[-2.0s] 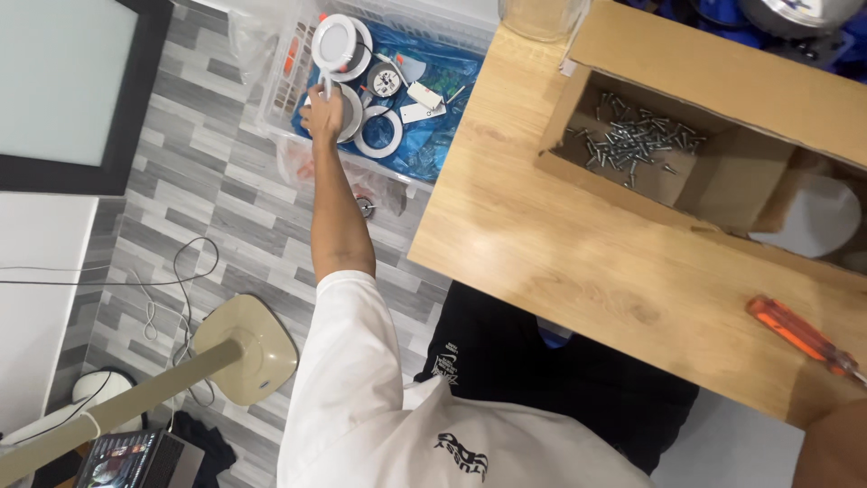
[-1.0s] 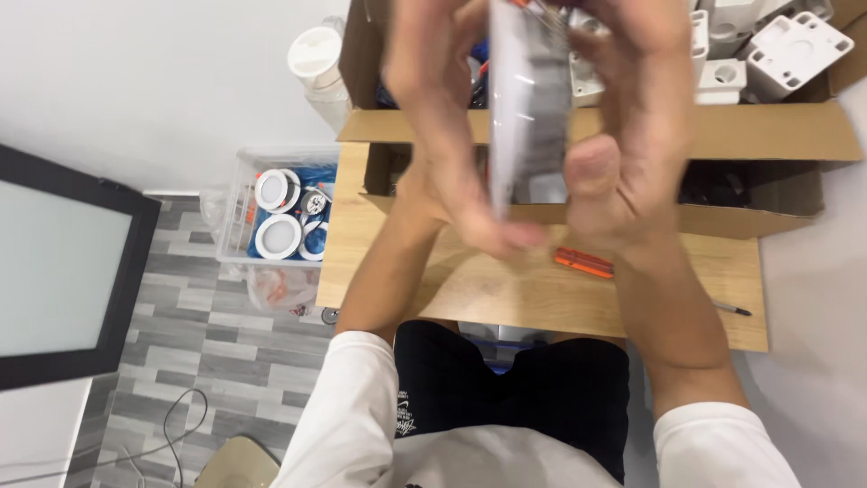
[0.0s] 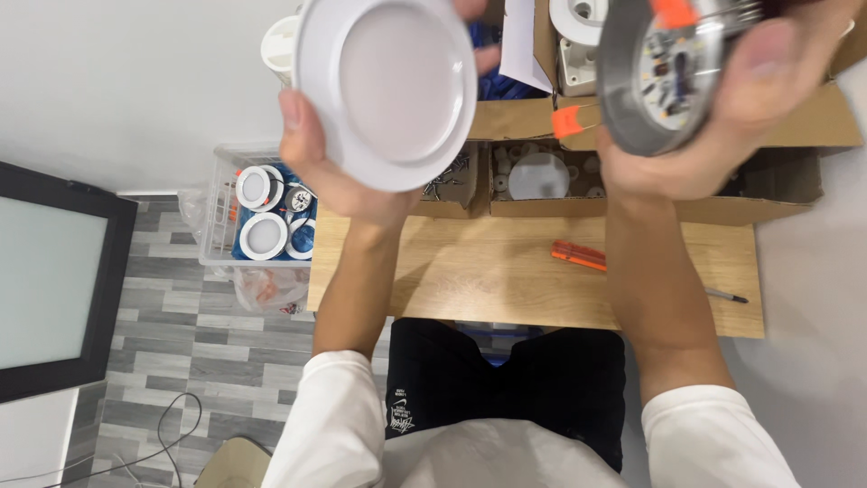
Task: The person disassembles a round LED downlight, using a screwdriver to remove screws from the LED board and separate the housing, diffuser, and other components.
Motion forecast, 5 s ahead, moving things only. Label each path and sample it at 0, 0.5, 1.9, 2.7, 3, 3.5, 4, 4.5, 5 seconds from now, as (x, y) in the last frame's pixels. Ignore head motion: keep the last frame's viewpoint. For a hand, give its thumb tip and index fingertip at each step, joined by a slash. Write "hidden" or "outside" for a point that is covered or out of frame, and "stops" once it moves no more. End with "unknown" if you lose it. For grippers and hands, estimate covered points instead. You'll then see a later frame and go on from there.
grey metal downlight housing with LED board and orange clips: (664, 70) (828, 201) (508, 291) stops
white downlight trim ring: (386, 84) (389, 275) (403, 263) stops
frosted round diffuser disc: (400, 81) (389, 274) (402, 264) stops
orange-handled screwdriver: (596, 260) (596, 260) (603, 260) (657, 280) (632, 266) (622, 264) (592, 273) (581, 268) (575, 282)
left hand: (293, 110)/(374, 2) (352, 283)/(372, 235) (525, 323)/(499, 267) stops
right hand: (679, 75)/outside outside/(835, 127) (575, 271)/(578, 238) (709, 300)/(804, 262) (673, 273)/(749, 238) (662, 268)/(732, 234) (627, 288)/(676, 253) (582, 278)/(658, 236) (580, 288)/(652, 260)

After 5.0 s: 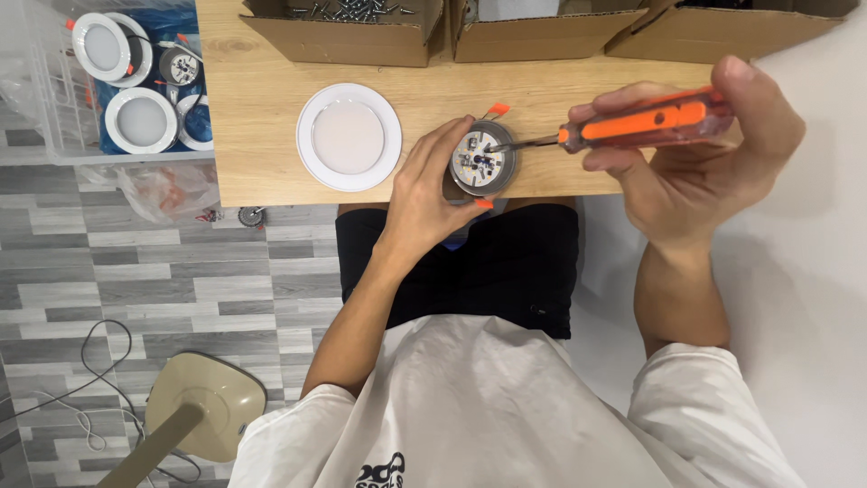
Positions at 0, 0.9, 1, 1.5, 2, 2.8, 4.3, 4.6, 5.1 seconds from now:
orange-handled screwdriver: (603, 131) (618, 122) (617, 123) (593, 162) (608, 174) (603, 135) (581, 154) (657, 124) (632, 108)
right hand: (595, 144)/(739, 81) (633, 142)/(767, 65) (632, 143)/(760, 72) (671, 157)/(594, 147) (731, 175)/(619, 166) (637, 136)/(744, 94) (605, 169)/(714, 124) (725, 137)/(858, 87) (684, 107)/(790, 54)

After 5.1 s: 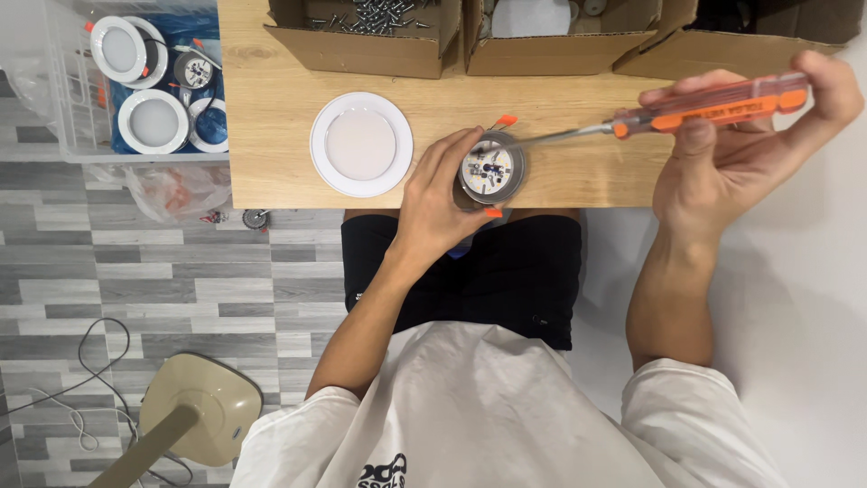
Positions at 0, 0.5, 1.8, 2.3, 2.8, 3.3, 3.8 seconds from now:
grey metal downlight housing with LED board and orange clips: (492, 168) (490, 167) (479, 231) (470, 252) (471, 246) (458, 251) (429, 236)
orange-handled screwdriver: (643, 122) (644, 139) (600, 234) (556, 257) (552, 247) (534, 249) (628, 304)
left hand: (510, 205)/(481, 139) (508, 204)/(480, 141) (480, 279)/(466, 185) (457, 284)/(435, 230) (463, 267)/(428, 242) (448, 268)/(417, 259) (437, 267)/(392, 255)
right hand: (694, 123)/(798, 75) (707, 133)/(789, 78) (556, 234)/(592, 188) (507, 255)/(521, 235) (502, 257)/(518, 236) (498, 262)/(505, 239) (703, 362)/(659, 291)

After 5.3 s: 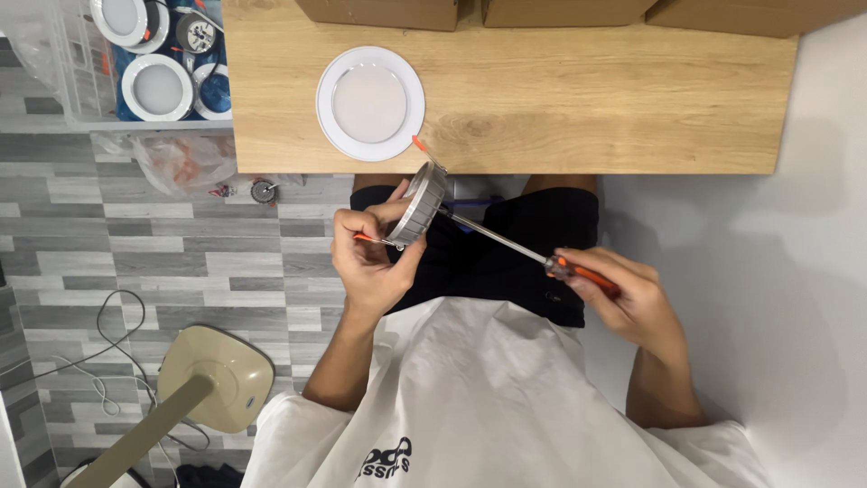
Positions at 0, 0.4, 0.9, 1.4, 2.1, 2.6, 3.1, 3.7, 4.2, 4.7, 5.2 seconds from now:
grey metal downlight housing with LED board and orange clips: (419, 205) (411, 208) (407, 209) (412, 238) (423, 264) (433, 244) (420, 234) (389, 217) (435, 243) (463, 238) (468, 228)
orange-handled screwdriver: (542, 260) (529, 269) (519, 287) (527, 333) (524, 342) (527, 316) (499, 306) (593, 154) (554, 85) (565, 85) (565, 85)
left hand: (433, 233)/(381, 248) (425, 236)/(374, 251) (413, 243)/(367, 251) (427, 276)/(376, 279) (435, 296)/(388, 310) (443, 281)/(395, 293) (428, 261)/(378, 268) (386, 244)/(364, 216) (438, 270)/(428, 247) (453, 264)/(427, 194) (451, 252)/(412, 233)
right hand: (573, 285)/(560, 262) (555, 293)/(545, 271) (546, 312)/(539, 290) (545, 356)/(547, 342) (544, 362)/(541, 348) (540, 341)/(545, 329) (533, 328)/(520, 305) (609, 197)/(621, 172) (578, 127)/(587, 95) (497, 255)/(514, 205) (507, 239)/(540, 222)

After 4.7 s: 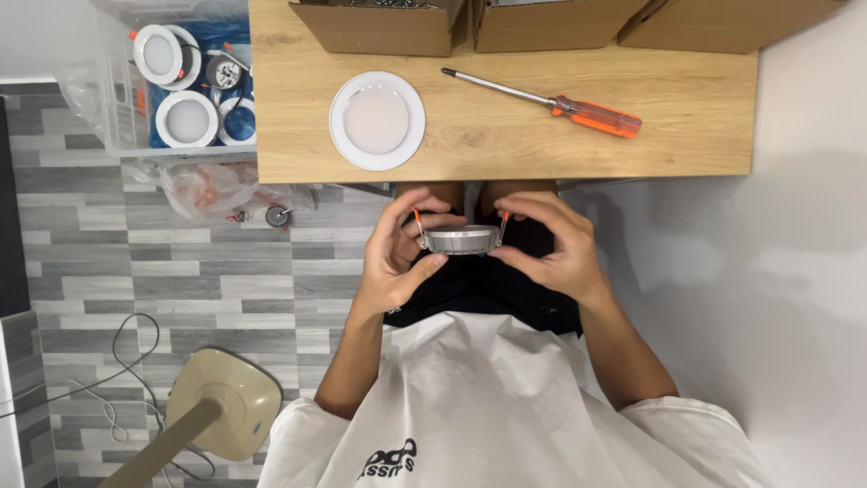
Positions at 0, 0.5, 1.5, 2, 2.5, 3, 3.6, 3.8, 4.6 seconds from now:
grey metal downlight housing with LED board and orange clips: (461, 240) (465, 232) (480, 236) (480, 242) (480, 250) (478, 238) (488, 231) (479, 220) hidden
left hand: (452, 265)/(428, 201) (450, 253)/(415, 236) (458, 258)/(438, 248) (451, 258)/(419, 272) (462, 272)/(442, 223) (493, 284)/(457, 218) (490, 281)/(488, 273) (486, 273)/(469, 228) unknown
right hand: (493, 256)/(506, 208) (502, 241)/(531, 224) (511, 233)/(528, 217) (507, 246)/(542, 241) (511, 267)/(512, 232) (512, 241)/(507, 224) (503, 259)/(514, 229) (488, 259)/(497, 241) (520, 230)/(543, 194)

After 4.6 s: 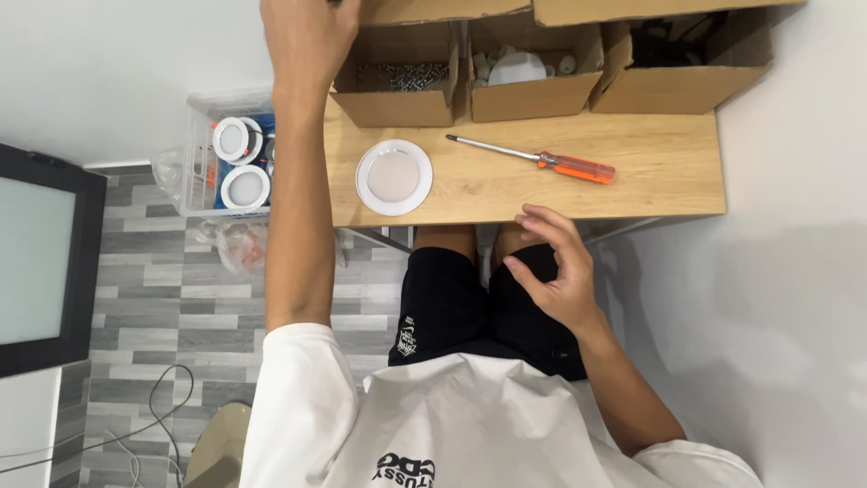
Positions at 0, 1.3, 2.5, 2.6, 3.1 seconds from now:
white downlight trim ring: (394, 176) (486, 248) (533, 240) (534, 241) (542, 240)
frosted round diffuser disc: (393, 176) (481, 252) (445, 97) (457, 69) (525, 73)
right hand: (511, 264)/(526, 231) (505, 257)/(490, 246) (559, 254)/(534, 230) (560, 255)/(535, 231) (568, 255)/(542, 231)

